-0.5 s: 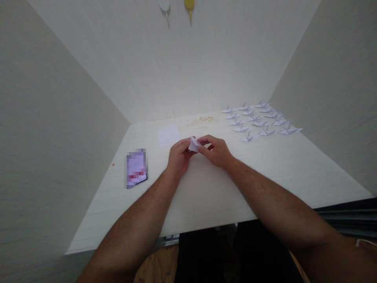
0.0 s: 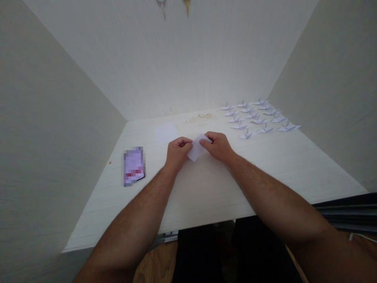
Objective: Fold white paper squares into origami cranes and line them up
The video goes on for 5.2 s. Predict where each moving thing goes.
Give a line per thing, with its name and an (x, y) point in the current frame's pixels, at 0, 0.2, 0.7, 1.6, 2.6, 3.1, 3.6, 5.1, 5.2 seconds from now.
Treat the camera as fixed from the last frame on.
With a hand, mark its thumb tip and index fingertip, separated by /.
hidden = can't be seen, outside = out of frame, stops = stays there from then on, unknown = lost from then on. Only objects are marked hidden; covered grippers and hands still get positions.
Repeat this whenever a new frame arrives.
right hand: (201, 140)/(203, 145) (202, 143)/(203, 146) (200, 145)/(195, 145) (205, 149)/(197, 147) (199, 148)/(200, 145) (200, 148)/(199, 145) (200, 149)/(199, 145) (201, 146)/(204, 146) (201, 145)/(205, 146)

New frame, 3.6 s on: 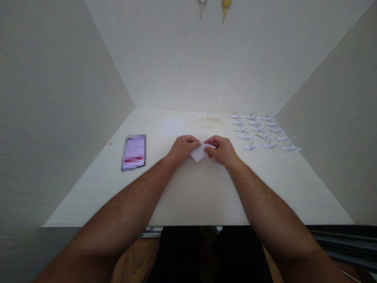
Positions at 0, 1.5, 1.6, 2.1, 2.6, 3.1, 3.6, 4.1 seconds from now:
left hand: (201, 144)/(199, 145) (200, 146)/(198, 148) (200, 146)/(197, 148) (206, 149)/(202, 151) (207, 149)/(202, 152) (207, 148)/(204, 147) (204, 145)/(203, 146) (202, 144)/(199, 146)

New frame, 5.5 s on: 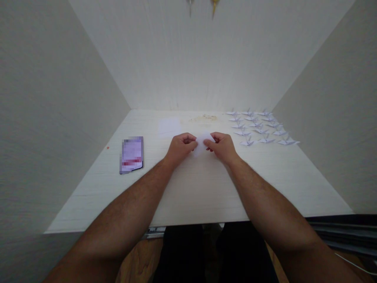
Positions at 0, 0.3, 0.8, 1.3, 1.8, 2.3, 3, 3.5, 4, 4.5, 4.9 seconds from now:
folded white paper: (201, 145) (202, 145) (199, 150) (197, 150) (197, 151) (198, 152) (198, 151) (198, 149) (200, 145) stops
left hand: (198, 143)/(197, 143) (197, 145)/(198, 146) (194, 146)/(193, 148) (194, 143)/(193, 146) (198, 143)/(195, 146) (200, 146)/(197, 148) (198, 144)/(195, 146) (198, 143)/(195, 144) (201, 140)/(198, 141) (204, 147)/(201, 150) (204, 149)/(201, 152)
right hand: (204, 141)/(205, 142) (205, 142)/(206, 144) (203, 145)/(198, 143) (205, 149)/(200, 146) (204, 149)/(199, 145) (202, 149)/(204, 151) (201, 149)/(206, 151) (205, 146)/(209, 149) (205, 143)/(206, 145) stops

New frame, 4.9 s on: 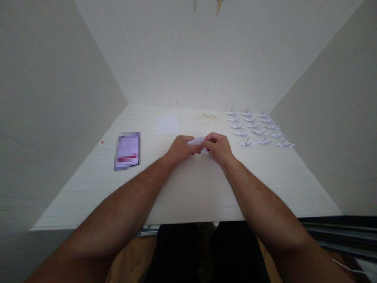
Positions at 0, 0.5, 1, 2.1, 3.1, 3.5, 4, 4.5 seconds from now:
left hand: (202, 148)/(199, 150) (203, 150)/(199, 153) (202, 147)/(197, 150) (195, 140)/(193, 142) (192, 135)/(189, 136) (196, 137)/(196, 134) (202, 146)/(199, 133) (200, 144)/(198, 133)

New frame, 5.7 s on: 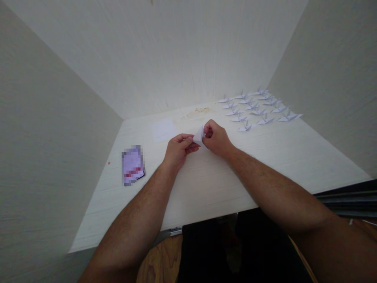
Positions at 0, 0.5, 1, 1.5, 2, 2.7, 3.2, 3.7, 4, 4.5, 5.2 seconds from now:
folded white paper: (199, 137) (199, 138) (198, 143) (199, 141) (193, 136) stops
right hand: (202, 139)/(206, 134) (200, 140)/(201, 135) (198, 140)/(199, 139) (200, 131)/(198, 131) (195, 138)/(201, 136) (195, 138)/(199, 136) (196, 136)/(197, 135) (197, 136)/(197, 136) (196, 136)/(197, 138) (197, 136)/(198, 139) (199, 137)/(202, 140)

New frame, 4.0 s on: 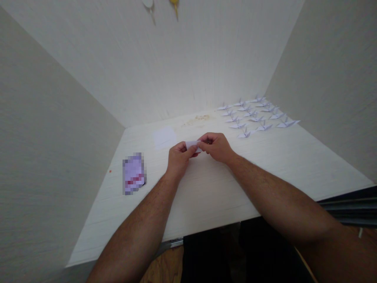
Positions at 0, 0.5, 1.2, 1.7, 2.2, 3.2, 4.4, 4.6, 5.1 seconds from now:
folded white paper: (193, 145) (193, 146) (195, 146) (194, 148) (196, 142) (195, 141) (196, 146) (201, 155) (204, 158)
left hand: (198, 145)/(196, 146) (199, 146)/(195, 149) (192, 142)/(190, 145) (194, 145)/(191, 145) (194, 144)/(191, 146) (193, 143)/(192, 148) (196, 145)/(194, 151) (200, 150)/(199, 155) (204, 152)/(200, 159)

